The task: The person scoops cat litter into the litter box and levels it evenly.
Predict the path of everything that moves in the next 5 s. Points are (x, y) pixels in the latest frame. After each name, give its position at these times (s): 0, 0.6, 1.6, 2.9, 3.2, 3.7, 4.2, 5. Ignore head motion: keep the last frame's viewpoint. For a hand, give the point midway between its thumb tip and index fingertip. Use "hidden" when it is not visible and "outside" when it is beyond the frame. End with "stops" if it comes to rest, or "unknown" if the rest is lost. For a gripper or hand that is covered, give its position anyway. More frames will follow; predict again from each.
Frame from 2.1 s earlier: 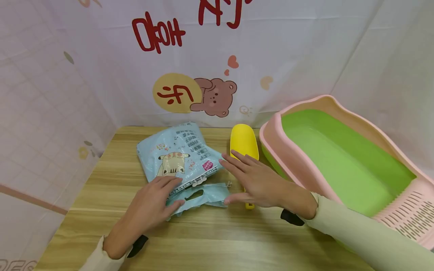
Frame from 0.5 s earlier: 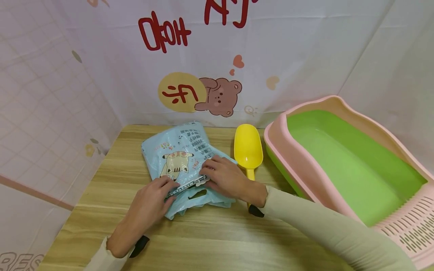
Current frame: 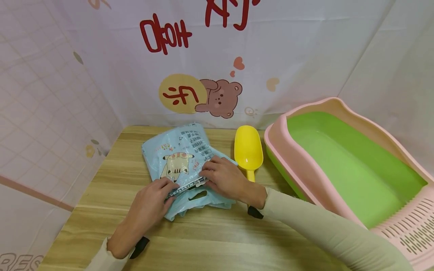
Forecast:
black and white sealing clip: (194, 183) (193, 183) (193, 183) (200, 185) (201, 184) (204, 183) (211, 180) (228, 173)
right hand: (202, 180) (202, 180) (202, 179) (204, 179) (205, 180) (208, 181) (219, 178) (234, 177)

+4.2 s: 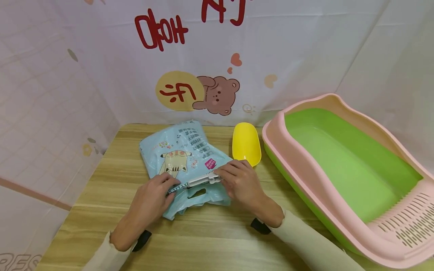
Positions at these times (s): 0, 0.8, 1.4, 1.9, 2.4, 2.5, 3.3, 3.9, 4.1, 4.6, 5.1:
black and white sealing clip: (209, 178) (225, 170) (241, 168) (254, 177) (262, 183) (262, 184) (260, 189) (259, 189) (259, 189) (259, 190) (261, 197)
right hand: (217, 175) (232, 174) (247, 175) (261, 177) (269, 182) (270, 183) (269, 189) (269, 190) (269, 190) (269, 190) (269, 185)

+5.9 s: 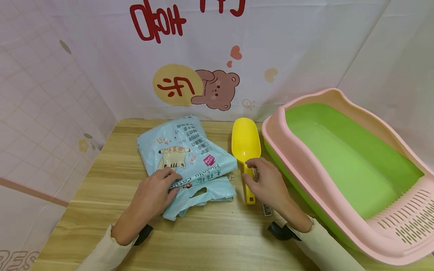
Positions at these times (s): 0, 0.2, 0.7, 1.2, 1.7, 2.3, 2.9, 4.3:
left hand: (179, 185) (179, 185) (178, 186) (178, 187) (178, 188) (183, 189) (196, 186) (198, 172)
right hand: (246, 170) (240, 166) (233, 160) (228, 164) (227, 163) (224, 158) (219, 158) (217, 154)

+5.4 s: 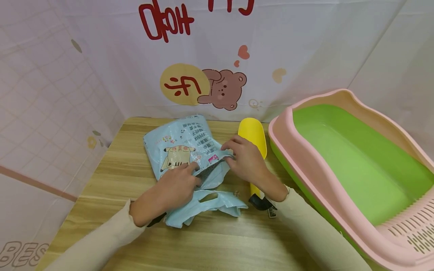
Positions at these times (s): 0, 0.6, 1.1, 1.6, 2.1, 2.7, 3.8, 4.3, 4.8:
yellow plastic scoop: (252, 148) (252, 148) (252, 148) (252, 148) (252, 148) (245, 149) (243, 142) (241, 157) (243, 193)
left hand: (195, 185) (196, 175) (197, 171) stops
right hand: (226, 153) (233, 159) (233, 158) (240, 161) (257, 177) (250, 178) (259, 167) (269, 184) (284, 212)

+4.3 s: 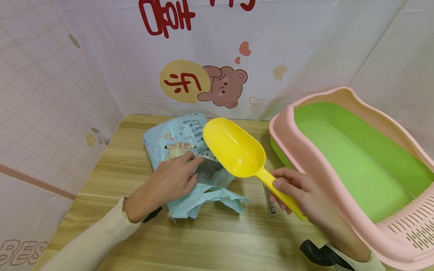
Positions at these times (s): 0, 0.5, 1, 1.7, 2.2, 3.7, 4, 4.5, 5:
yellow plastic scoop: (243, 155) (245, 191) (246, 191) (242, 189) (244, 188) (224, 180) (222, 179) (215, 174) (215, 170)
left hand: (199, 168) (198, 168) (199, 168) (205, 172) stops
right hand: (271, 182) (286, 210) (281, 210) (262, 199) (264, 199) (236, 190) (234, 189) (227, 187) (227, 183)

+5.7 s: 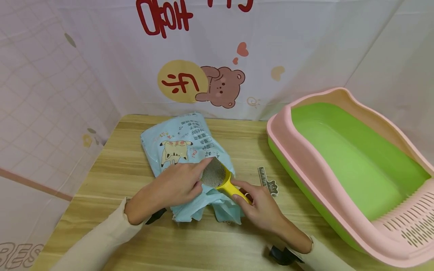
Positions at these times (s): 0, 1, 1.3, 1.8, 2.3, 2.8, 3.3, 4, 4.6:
yellow plastic scoop: (216, 175) (223, 189) (226, 193) (232, 198) (236, 202) (239, 204) (244, 206) (257, 210) (269, 203)
left hand: (206, 171) (207, 181) stops
right hand: (232, 192) (243, 208) (249, 214) (259, 222) (266, 229) (269, 233) (278, 235) (296, 237) (314, 232)

